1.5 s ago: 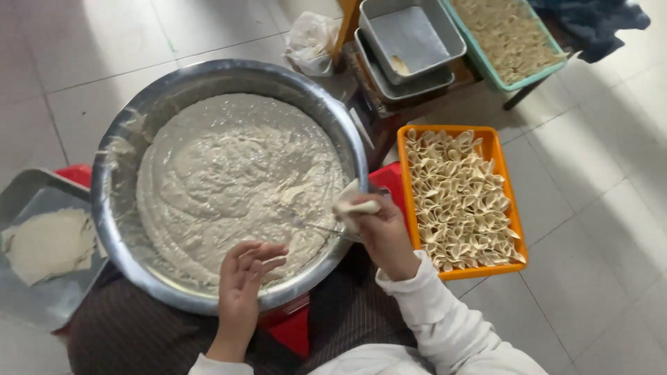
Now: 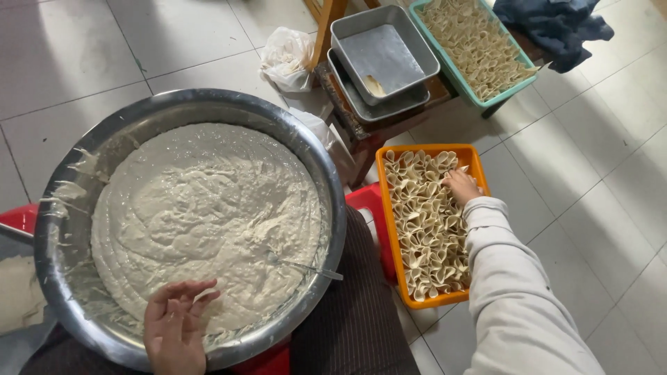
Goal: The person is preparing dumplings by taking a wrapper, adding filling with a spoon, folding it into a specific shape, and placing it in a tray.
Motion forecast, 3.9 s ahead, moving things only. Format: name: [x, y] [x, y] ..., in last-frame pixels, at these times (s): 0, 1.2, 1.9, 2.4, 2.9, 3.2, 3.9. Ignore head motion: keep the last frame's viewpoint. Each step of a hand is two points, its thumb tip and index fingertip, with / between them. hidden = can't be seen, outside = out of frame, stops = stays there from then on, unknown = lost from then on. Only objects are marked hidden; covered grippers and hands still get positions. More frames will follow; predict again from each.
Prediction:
metal spoon: [304, 268] [288, 262] [260, 225] [248, 248] [263, 254] [259, 257] [246, 260]
square dumpling wrapper: hidden [5, 285] [11, 281] outside outside outside [143, 294]
left hand: [176, 302]/[184, 287] [41, 300]/[30, 288] [32, 289]/[26, 279] outside outside outside [89, 311]/[111, 282]
right hand: [446, 181]/[442, 176] [311, 264]/[303, 244] [296, 205]/[289, 207] [298, 216]/[285, 221] [310, 218]/[295, 224] [305, 219]/[292, 225] [290, 225]/[277, 230]

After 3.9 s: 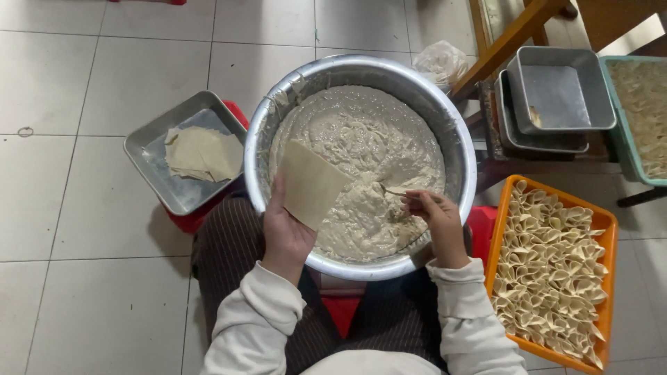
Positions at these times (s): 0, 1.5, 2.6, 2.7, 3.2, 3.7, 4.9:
metal spoon: [400, 194] [411, 214] [445, 232] stops
square dumpling wrapper: [311, 184] [338, 199] [391, 209] [391, 210] [368, 214] [385, 231] [604, 225]
left hand: [277, 176]/[294, 166] [310, 180]/[335, 180] [386, 233]/[389, 209] [386, 237]/[390, 213] [361, 217]/[364, 215] [367, 222]/[379, 223] [319, 202]/[333, 206]
right hand: [425, 192]/[409, 192] [437, 225]/[427, 219] [397, 218]/[407, 214] [398, 217]/[412, 214] [366, 244]/[394, 218] [386, 236]/[361, 238] [589, 228]/[585, 228]

